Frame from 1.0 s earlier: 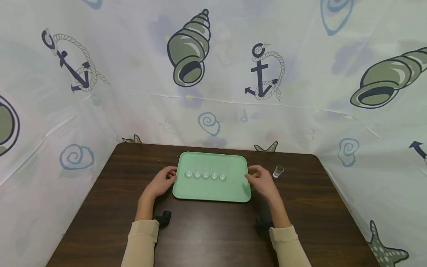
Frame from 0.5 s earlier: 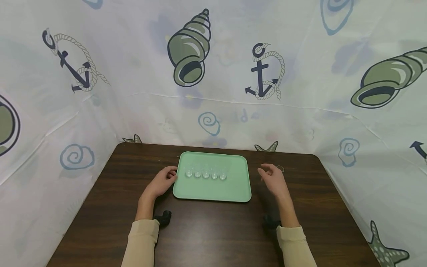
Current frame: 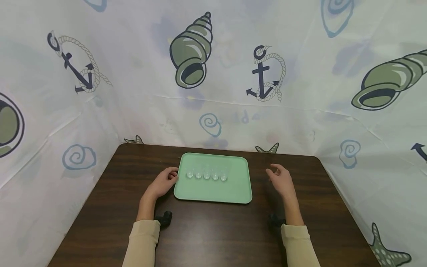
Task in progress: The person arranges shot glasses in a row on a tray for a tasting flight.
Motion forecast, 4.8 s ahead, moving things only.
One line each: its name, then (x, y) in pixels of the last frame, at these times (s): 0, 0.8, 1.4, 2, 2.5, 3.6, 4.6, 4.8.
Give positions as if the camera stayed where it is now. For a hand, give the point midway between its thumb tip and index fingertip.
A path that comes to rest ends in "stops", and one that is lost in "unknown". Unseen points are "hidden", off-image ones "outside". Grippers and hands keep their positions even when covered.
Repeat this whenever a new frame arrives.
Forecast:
clear shot glass: (280, 172) (280, 172) (280, 175) (279, 176) (279, 176) (271, 173) (259, 174) (254, 175)
right hand: (263, 167) (271, 169) (272, 172) (271, 174) (271, 174) (265, 169) (252, 171) (247, 172)

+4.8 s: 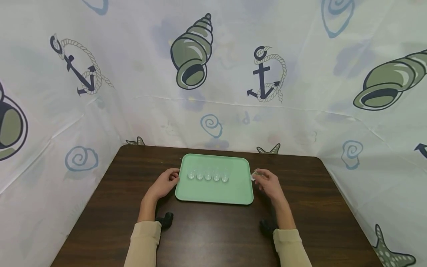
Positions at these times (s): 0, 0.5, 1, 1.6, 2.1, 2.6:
clear shot glass: (256, 176) (246, 178) (239, 179) (235, 178) stops
right hand: (248, 173) (240, 173) (232, 175) stops

